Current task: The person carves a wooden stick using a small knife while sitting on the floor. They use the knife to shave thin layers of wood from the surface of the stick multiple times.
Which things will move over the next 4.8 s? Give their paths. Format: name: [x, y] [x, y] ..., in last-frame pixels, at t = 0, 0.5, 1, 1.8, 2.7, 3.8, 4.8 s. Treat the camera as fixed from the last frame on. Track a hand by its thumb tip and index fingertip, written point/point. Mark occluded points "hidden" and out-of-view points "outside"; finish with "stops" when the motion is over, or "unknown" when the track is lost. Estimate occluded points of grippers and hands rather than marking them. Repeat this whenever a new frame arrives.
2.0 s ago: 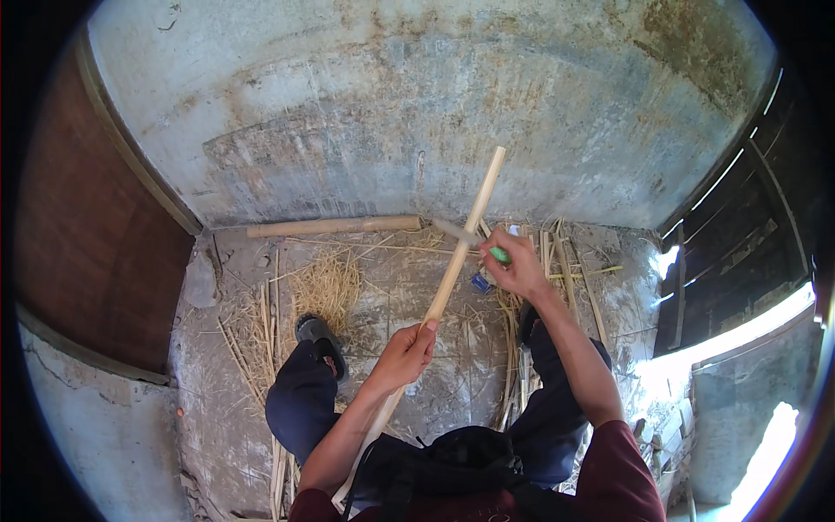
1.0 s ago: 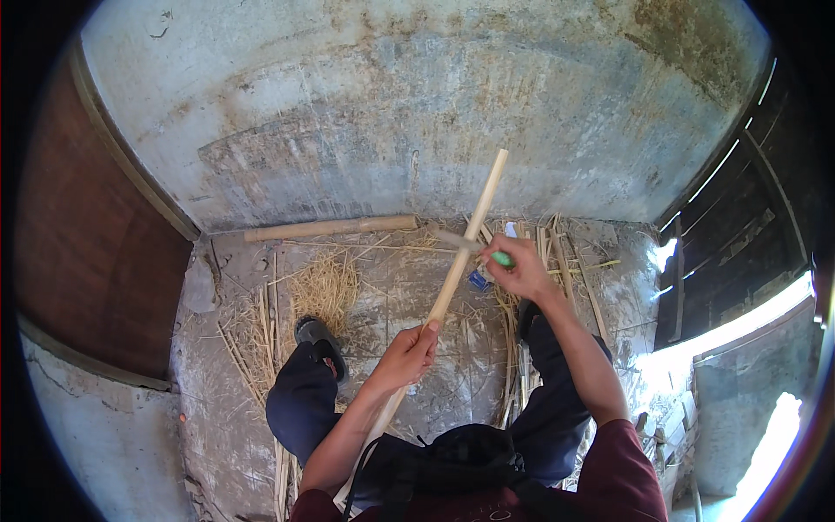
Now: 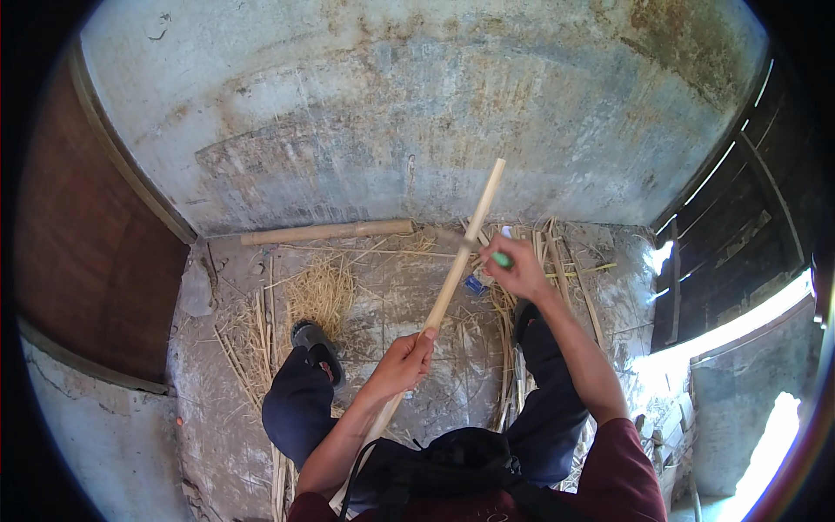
long bamboo stick: [432, 328] [430, 324] [433, 327] [437, 326] [398, 277] [431, 182] [456, 167]
small green-handled knife: [476, 248] [474, 235] [474, 245] [539, 208] [476, 238] [473, 257] [497, 243]
left hand: [433, 330]/[423, 361] [430, 327]/[421, 359] [433, 332]/[424, 364] [441, 333]/[433, 357] [421, 283]/[407, 271] [462, 316]/[461, 300] [424, 303]/[422, 319]
right hand: [491, 254]/[492, 251] [487, 240]/[491, 239] [492, 250]/[494, 248] [531, 216]/[532, 199] [473, 253]/[471, 255] [459, 258]/[441, 264] [493, 244]/[478, 226]

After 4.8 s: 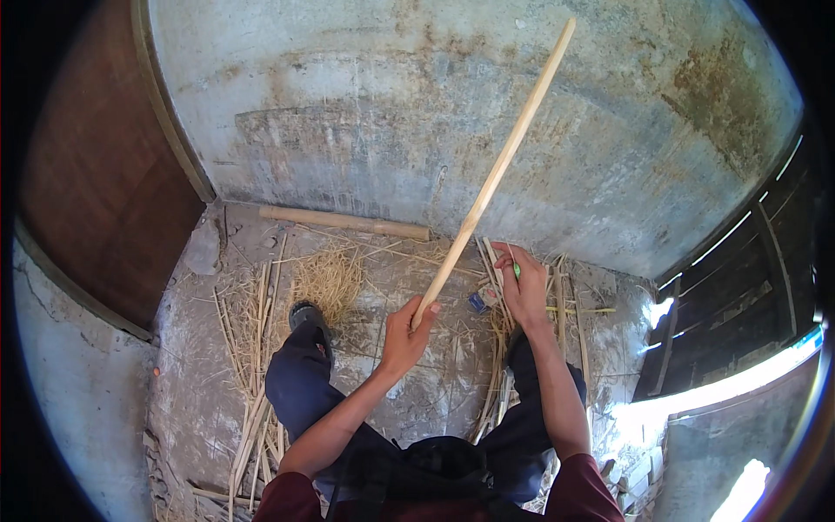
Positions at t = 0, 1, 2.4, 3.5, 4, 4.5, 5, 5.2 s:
long bamboo stick: [491, 185] [514, 187] [509, 217] [508, 248] [501, 241] [484, 248] [479, 248] [492, 261]
small green-handled knife: [514, 262] [485, 268] [496, 259] [541, 226] [579, 172] [598, 137] [583, 144] [589, 136]
left hand: [435, 305]/[429, 320] [439, 318]/[432, 322] [446, 321]/[437, 323] [438, 338]/[429, 340] [425, 344]/[416, 346] [403, 357]/[396, 359] [401, 355]/[392, 357] [402, 364]/[395, 364]
right hand: [510, 263]/[499, 244] [490, 271]/[488, 264] [502, 262]/[506, 256] [552, 229]/[550, 228] [587, 179]/[586, 181] [607, 142]/[607, 147] [588, 139]/[590, 144] [601, 141]/[602, 147]

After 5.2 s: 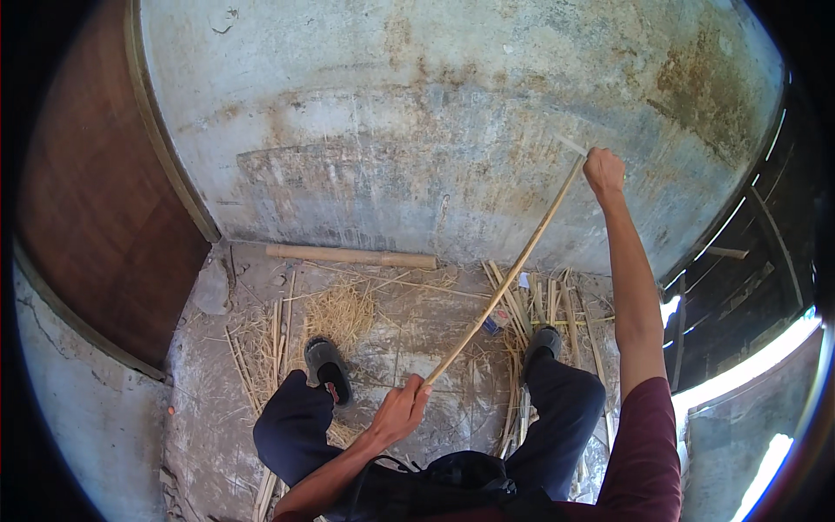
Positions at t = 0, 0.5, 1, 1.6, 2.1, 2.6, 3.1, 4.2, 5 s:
long bamboo stick: [504, 284] [466, 270] [444, 220] [497, 225] [498, 226] [500, 231] [497, 231] [493, 242] [497, 259]
small green-handled knife: [583, 153] [599, 222] [545, 253] [469, 297] [473, 297] [479, 301] [471, 302] [476, 292] [484, 288]
left hand: [425, 390]/[418, 391] [416, 371]/[407, 374] [407, 345]/[405, 357] [433, 344]/[437, 365] [441, 350]/[434, 360] [443, 349]/[433, 357] [443, 350]/[432, 356] [446, 353]/[434, 358] [450, 352]/[440, 354]
right hand: [595, 156]/[596, 162] [607, 229]/[609, 235] [540, 242]/[534, 236] [477, 311]/[482, 299] [483, 311]/[487, 304] [482, 314]/[486, 312] [480, 315]/[486, 314] [482, 309]/[486, 295] [497, 293]/[498, 288]

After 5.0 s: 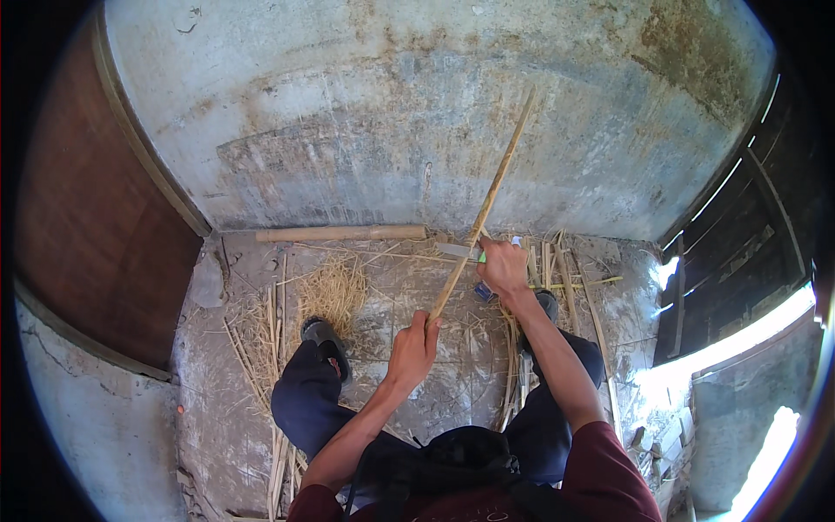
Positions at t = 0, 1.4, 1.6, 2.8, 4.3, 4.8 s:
long bamboo stick: [479, 222] [478, 219] [479, 220] [486, 225] [490, 229] [499, 219]
small green-handled knife: [470, 253] [467, 260] [472, 252] [493, 245] [523, 214] [523, 232]
left hand: [436, 321]/[428, 324] [430, 325]/[430, 338] [433, 324]/[433, 338] [436, 332]/[429, 340] [441, 336]/[427, 342] [441, 329]/[436, 344]
right hand: [483, 258]/[484, 252] [481, 269]/[475, 255] [483, 262]/[478, 249] [499, 254]/[493, 241] [524, 232]/[521, 227] [502, 245]/[493, 239]

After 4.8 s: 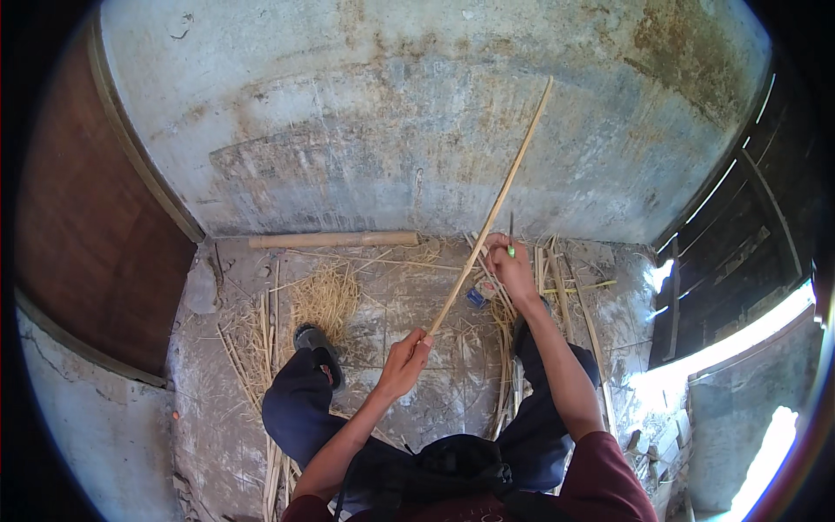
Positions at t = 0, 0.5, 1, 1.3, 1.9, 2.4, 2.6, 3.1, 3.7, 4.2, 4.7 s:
long bamboo stick: [487, 227] [476, 233] [448, 242] [458, 252] [460, 256] [453, 253] [457, 251] [461, 254] [465, 266] [460, 276] [445, 302]
small green-handled knife: [511, 239] [470, 255] [457, 288] [447, 295] [466, 272] [458, 273] [472, 260] [473, 260] [485, 251] [508, 231] [553, 210]
left hand: [429, 338]/[425, 353] [429, 333]/[426, 334] [417, 313]/[419, 323] [424, 318]/[424, 326] [425, 328]/[417, 331] [420, 325]/[418, 321] [422, 326]/[421, 321] [422, 329]/[422, 321] [421, 339]/[420, 324] [412, 349]/[410, 332] [391, 365]/[391, 350]
right hand: [489, 253]/[480, 246] [452, 274]/[451, 275] [465, 300]/[459, 286] [463, 304]/[455, 291] [475, 282]/[471, 273] [468, 283]/[463, 275] [481, 270]/[475, 262] [481, 267]/[479, 262] [497, 257]/[495, 248] [519, 239]/[518, 234] [557, 226]/[559, 219]

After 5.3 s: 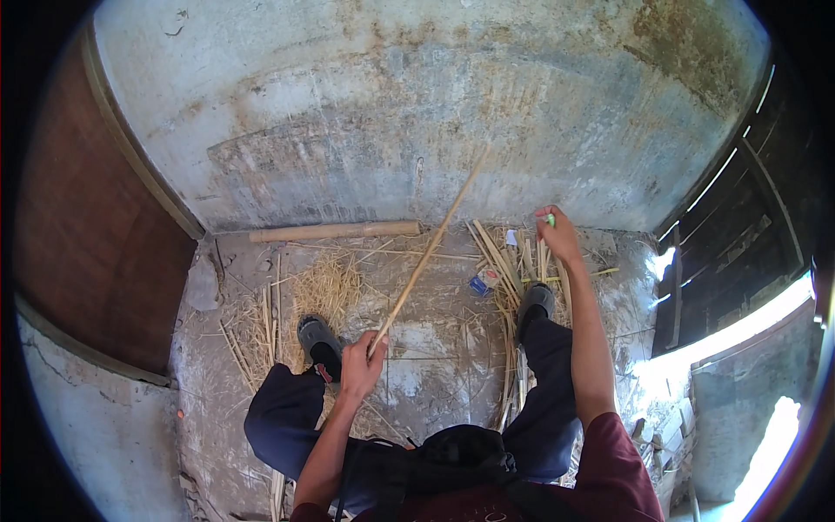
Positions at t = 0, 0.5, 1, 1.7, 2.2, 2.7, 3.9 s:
long bamboo stick: [416, 274] [434, 239] [442, 241] [440, 241] [447, 242] [449, 246] [447, 225]
small green-handled knife: [548, 218] [434, 268] [427, 284] [436, 273] [460, 238] [453, 253] [428, 291]
left hand: [384, 339]/[381, 340] [401, 311]/[409, 330] [415, 307]/[418, 322] [412, 307]/[412, 319] stops
right hand: [538, 221]/[539, 216] [447, 282]/[448, 268] [441, 300]/[435, 286] [450, 292]/[436, 280] [469, 264]/[458, 251] [469, 266]/[459, 257] [447, 302]/[435, 293]

